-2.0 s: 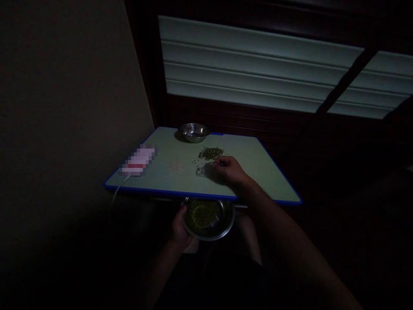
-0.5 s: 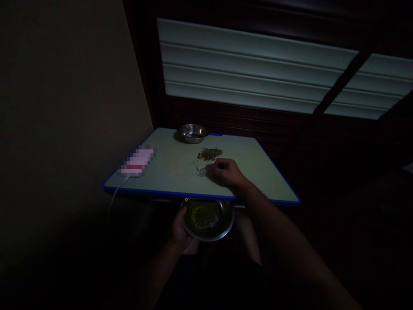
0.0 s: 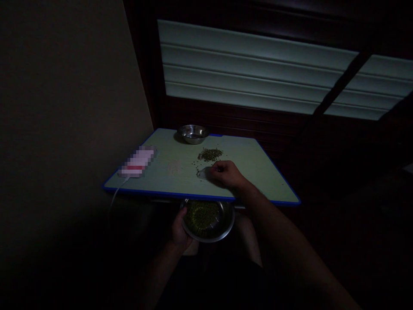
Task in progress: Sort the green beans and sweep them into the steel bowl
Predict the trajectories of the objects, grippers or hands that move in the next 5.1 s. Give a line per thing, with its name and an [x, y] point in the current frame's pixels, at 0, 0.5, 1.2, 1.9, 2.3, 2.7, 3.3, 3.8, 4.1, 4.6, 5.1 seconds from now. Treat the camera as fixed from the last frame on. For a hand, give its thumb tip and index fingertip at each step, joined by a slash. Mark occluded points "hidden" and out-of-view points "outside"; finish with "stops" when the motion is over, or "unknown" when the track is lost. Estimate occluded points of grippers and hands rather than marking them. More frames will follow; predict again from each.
steel bowl with green beans: [208, 220] [209, 220] [208, 219] [207, 218] [204, 217] stops
small clear plastic scraper: [205, 173] [205, 170] [206, 173] [201, 170] [197, 172] [189, 159] [178, 142] [191, 169] [186, 169] stops
right hand: [211, 174]/[212, 174] [212, 170]/[213, 172] [212, 173]/[214, 174] [206, 171]/[208, 172] [205, 170]/[207, 172] [173, 153]/[163, 150] [180, 145]/[171, 139] [201, 169]/[197, 167] [194, 169]/[188, 168] [195, 171]/[187, 170] [192, 170]/[185, 171]

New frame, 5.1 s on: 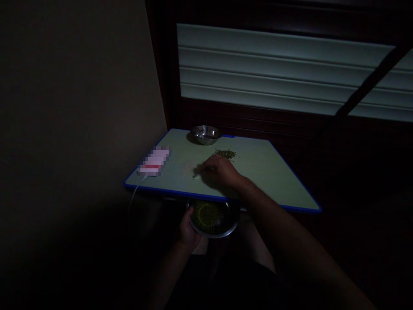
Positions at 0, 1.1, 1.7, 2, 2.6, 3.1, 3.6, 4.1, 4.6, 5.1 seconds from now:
small clear plastic scraper: [198, 171] [188, 178] [210, 183] [218, 176] [204, 186] [219, 163] [223, 170] stops
right hand: [205, 171]/[198, 172] [195, 176]/[187, 177] [218, 181]/[213, 184] [227, 175]/[222, 173] [211, 186]/[206, 184] [225, 165]/[222, 162] [227, 169]/[225, 170] [232, 168]/[231, 170] stops

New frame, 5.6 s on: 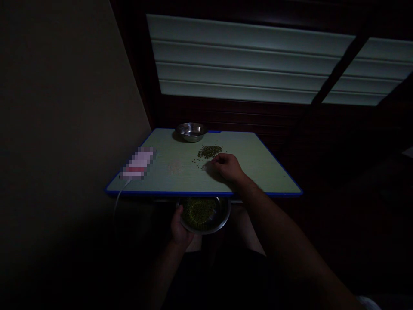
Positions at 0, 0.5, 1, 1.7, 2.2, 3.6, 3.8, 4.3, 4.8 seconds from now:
small clear plastic scraper: [208, 165] [209, 164] [206, 167] [208, 163] [204, 163] [193, 175] [192, 179] [193, 184] [193, 185]
right hand: [214, 164]/[211, 164] [214, 164]/[213, 166] [210, 167]/[208, 166] [213, 163]/[211, 163] [209, 163]/[206, 161] [196, 175]/[193, 171] [196, 179]/[194, 175] [198, 185]/[195, 181] [199, 185]/[197, 182]

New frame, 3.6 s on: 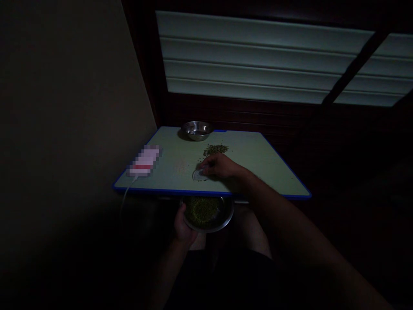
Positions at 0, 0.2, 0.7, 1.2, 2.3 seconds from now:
small clear plastic scraper: [199, 174] [198, 178] [199, 183] [199, 184] [208, 155]
right hand: [202, 174]/[199, 170] [203, 178]/[200, 174] [204, 184]/[201, 181] [205, 184]/[203, 181] [215, 156]/[211, 151]

